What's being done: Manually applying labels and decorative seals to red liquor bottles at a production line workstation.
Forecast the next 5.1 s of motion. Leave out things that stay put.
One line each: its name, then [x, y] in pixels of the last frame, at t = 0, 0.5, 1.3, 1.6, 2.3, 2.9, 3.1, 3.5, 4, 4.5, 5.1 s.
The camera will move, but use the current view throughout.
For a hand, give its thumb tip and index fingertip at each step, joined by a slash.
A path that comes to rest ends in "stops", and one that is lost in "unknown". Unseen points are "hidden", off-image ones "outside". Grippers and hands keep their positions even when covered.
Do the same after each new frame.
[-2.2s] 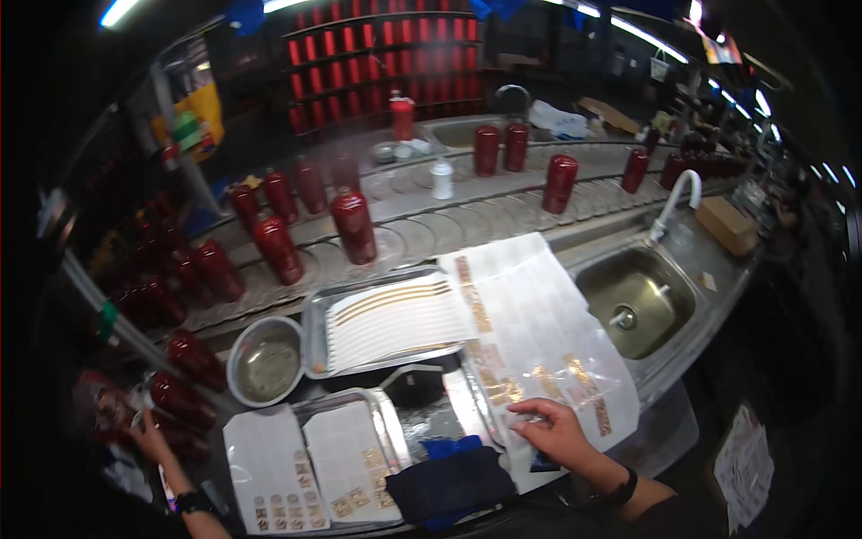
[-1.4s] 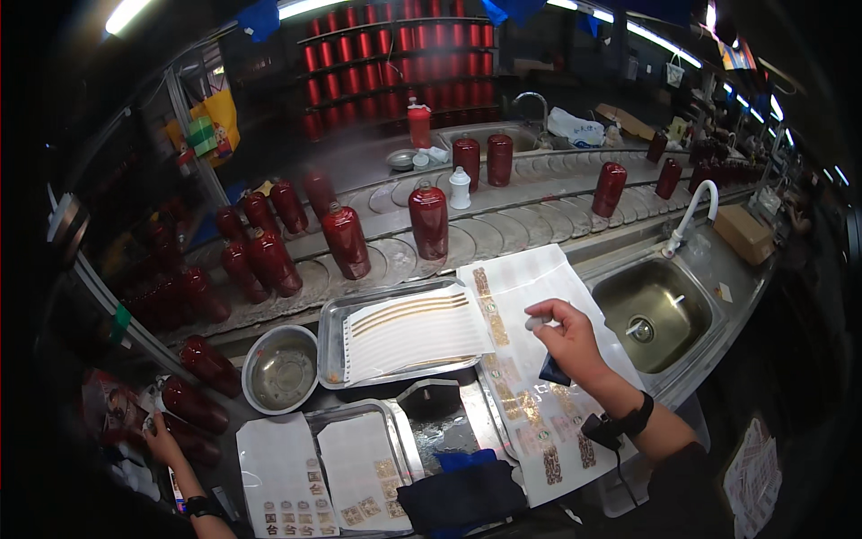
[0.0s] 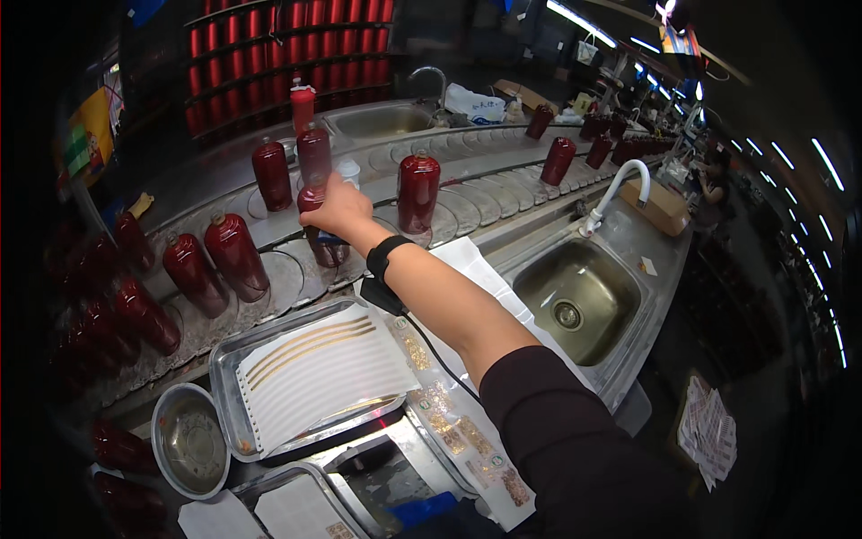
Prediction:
red glass bottle: hidden hidden outside [428, 531] [408, 508] [401, 511] stops
red glass bottle: [325, 229] [364, 218] [435, 218] [474, 312] [492, 451] outside hidden outside hidden hidden hidden
blue squeegee card: [333, 239] [382, 218] [484, 182] [537, 248] [569, 404] outside [410, 321] [350, 273] [360, 248] [368, 227] [389, 247]
right hand: [305, 220]/[336, 184] [350, 176]/[360, 161] [459, 131]/[473, 131] [505, 183]/[515, 189] [529, 345]/[554, 345] outside/[340, 538] [351, 272]/[354, 233] [311, 243]/[324, 202] [285, 212]/[324, 177] [334, 209]/[367, 179] [362, 208]/[375, 172]

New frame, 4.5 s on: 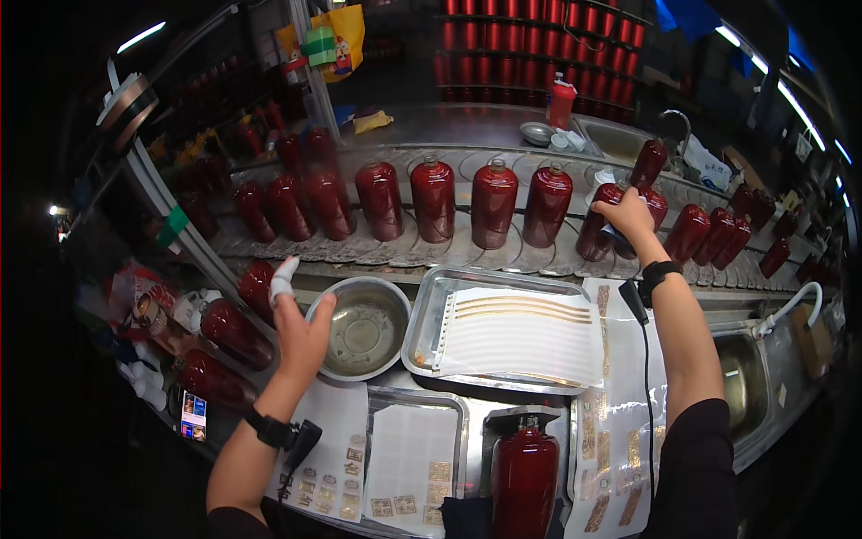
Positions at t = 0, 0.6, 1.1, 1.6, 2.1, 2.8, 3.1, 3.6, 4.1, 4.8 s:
red glass bottle: [330, 203] [330, 203] [419, 199] [332, 240] [210, 433] [199, 431] stops
red glass bottle: [380, 201] [380, 201] [380, 201] [380, 201] [523, 213] [569, 214] [500, 274] [385, 378] [329, 435] [146, 263]
red glass bottle: [236, 333] [236, 333] [236, 333] [236, 333] [236, 333] [236, 333] [237, 338] [266, 337] stops
blue squeegee card: [617, 236] [636, 260] [615, 282] hidden hidden hidden hidden [529, 377] [578, 395] [636, 412]
left hand: [327, 295]/[294, 260] [368, 171]/[339, 158] [417, 166]/[400, 168] [350, 192]/[351, 183] [177, 418]/[172, 406] [189, 344]/[177, 325] [222, 306]/[209, 300] [253, 304]/[238, 299] [327, 399]/[312, 359] [101, 233]/[95, 239]
right hand: [598, 207]/[629, 195] [630, 217]/[647, 192] [605, 237]/[615, 209] [509, 193]/[538, 159] [533, 191]/[560, 176] [600, 183]/[615, 171] [576, 214]/[574, 181] [449, 355]/[453, 271] [335, 463]/[351, 376] [586, 354]/[572, 297]

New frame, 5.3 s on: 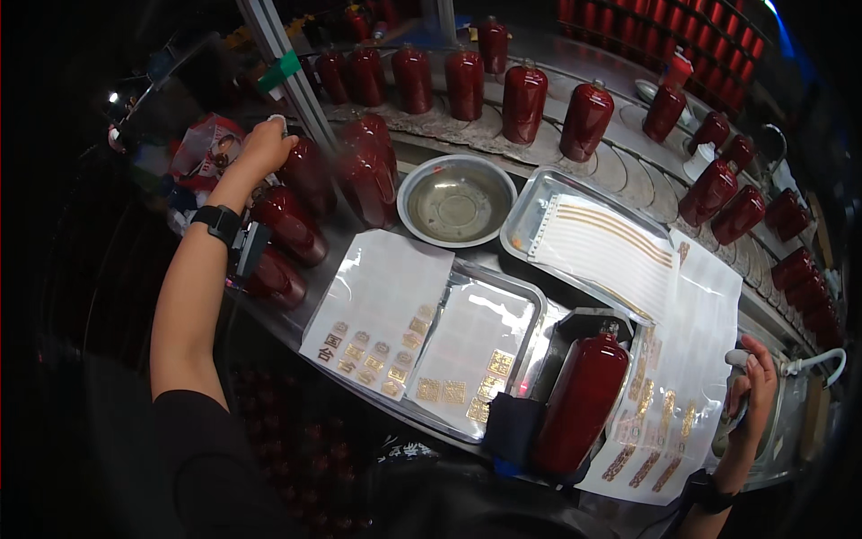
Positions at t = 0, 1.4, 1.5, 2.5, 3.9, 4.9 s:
red glass bottle: [307, 175] [290, 175] [290, 175] hidden hidden hidden
gold Chinese character decal: [418, 327] [360, 266] [356, 264] [554, 366] [612, 382] [606, 373]
blue squeegee card: [738, 411] [671, 399] [669, 401] hidden hidden hidden
left hand: [293, 135]/[277, 131] [349, 252]/[325, 241] [345, 254]/[322, 241] [532, 363]/[550, 338] [618, 364]/[637, 333] [606, 397]/[573, 333]
right hand: [752, 356]/[746, 338] [690, 373]/[682, 375] [687, 373]/[679, 376] [565, 460]/[592, 414] [612, 396]/[635, 361] [617, 370]/[634, 343]

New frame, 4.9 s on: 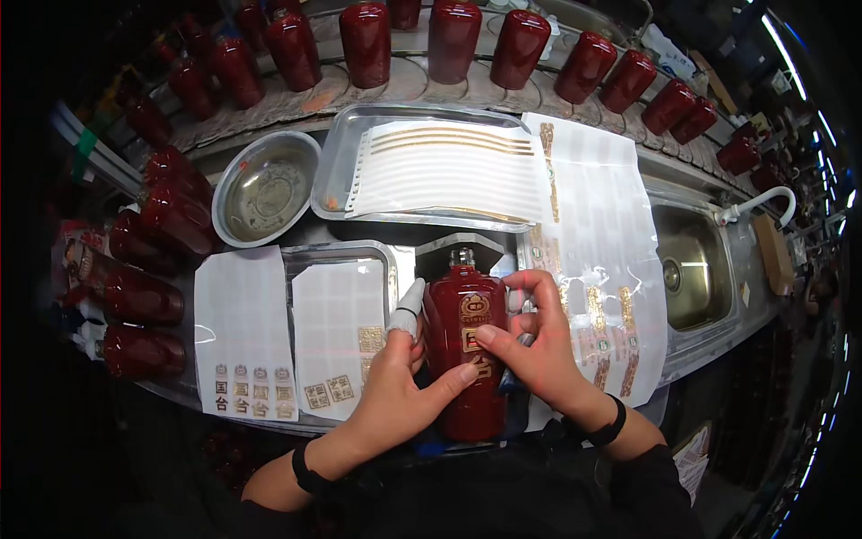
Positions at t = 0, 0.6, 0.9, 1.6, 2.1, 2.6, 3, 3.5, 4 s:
left hand: [473, 371]/[417, 292] [466, 370]/[417, 287] [463, 369]/[415, 287] [463, 364]/[417, 289] [460, 359]/[416, 286] [451, 299]/[431, 263] [450, 299]/[432, 263] [453, 285]/[437, 270] [457, 278]/[442, 269]
right hand: [480, 331]/[507, 284] [477, 317]/[499, 281] [474, 315]/[497, 280] [471, 309]/[495, 277] [469, 307]/[495, 275] [472, 301]/[490, 276] [470, 303]/[491, 276] [472, 292]/[488, 272] [472, 288]/[491, 269]

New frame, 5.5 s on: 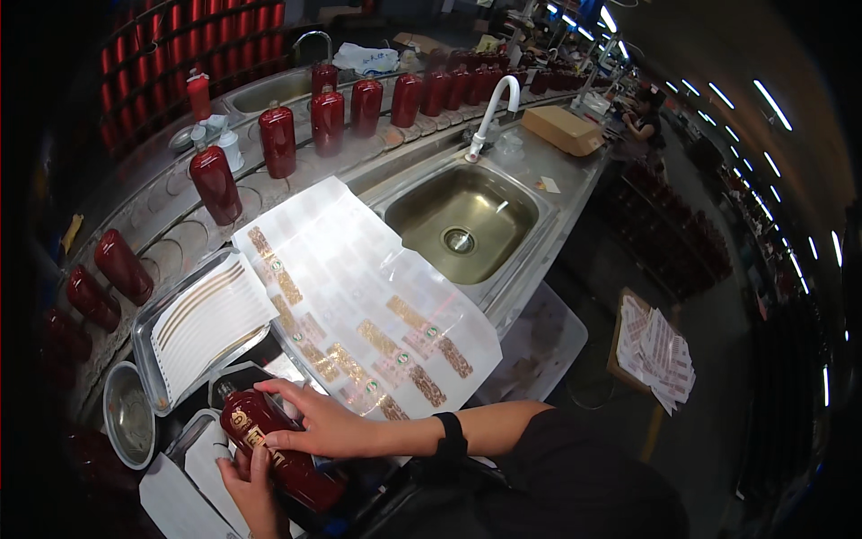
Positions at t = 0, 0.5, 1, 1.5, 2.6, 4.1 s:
blue squeegee card: hidden [318, 379] [239, 387] [252, 404] [311, 439] [321, 446]
left hand: [251, 444]/[239, 438] [263, 456]/[249, 444] [297, 453]/[267, 439] [297, 455]/[260, 433] [280, 455]/[252, 435] [273, 458]/[267, 422]
right hand: [269, 443]/[259, 381] [297, 358]/[293, 347] [251, 403]/[227, 381] [267, 412]/[244, 405] [304, 421]/[307, 401] [315, 450]/[311, 425]

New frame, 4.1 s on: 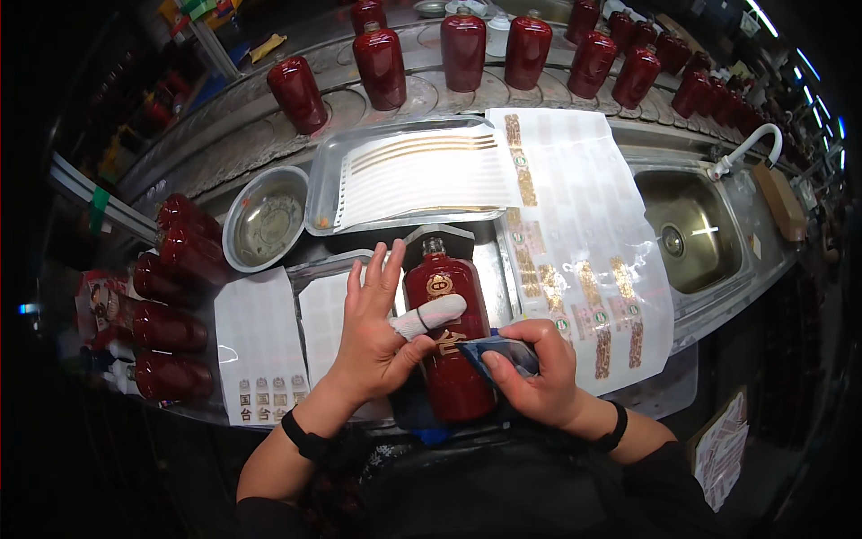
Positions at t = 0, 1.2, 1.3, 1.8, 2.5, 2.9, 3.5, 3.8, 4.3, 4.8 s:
red glass bottle: [448, 334] [442, 336] [438, 338] [437, 319] [449, 334] [450, 332] [449, 336] [458, 328] stops
gold band decal with green seal: [519, 159] [519, 159] [519, 159] [519, 159] [516, 160] [556, 174] [616, 184] [633, 229] [503, 455] [470, 359]
blue squeegee card: [498, 357] [515, 361] [485, 357] [439, 389] [548, 242] [610, 257] [653, 236] [674, 273] [635, 327] [584, 384]
left hand: [437, 342]/[446, 302] [435, 351]/[448, 315] [427, 330]/[440, 296] [381, 335]/[380, 309] [432, 357]/[401, 306] [434, 361]/[408, 318] [423, 368]/[393, 317] [390, 357]/[377, 315] [405, 410]/[437, 376] [404, 361]/[386, 328]
right hand: [488, 358]/[504, 332] [505, 354]/[518, 332] [475, 358]/[479, 333] [460, 401]/[441, 398] [539, 205]/[525, 196] [601, 223]/[581, 212] [649, 202]/[652, 205] [637, 218]/[644, 221] [589, 440]/[596, 434] [543, 338]/[548, 339]

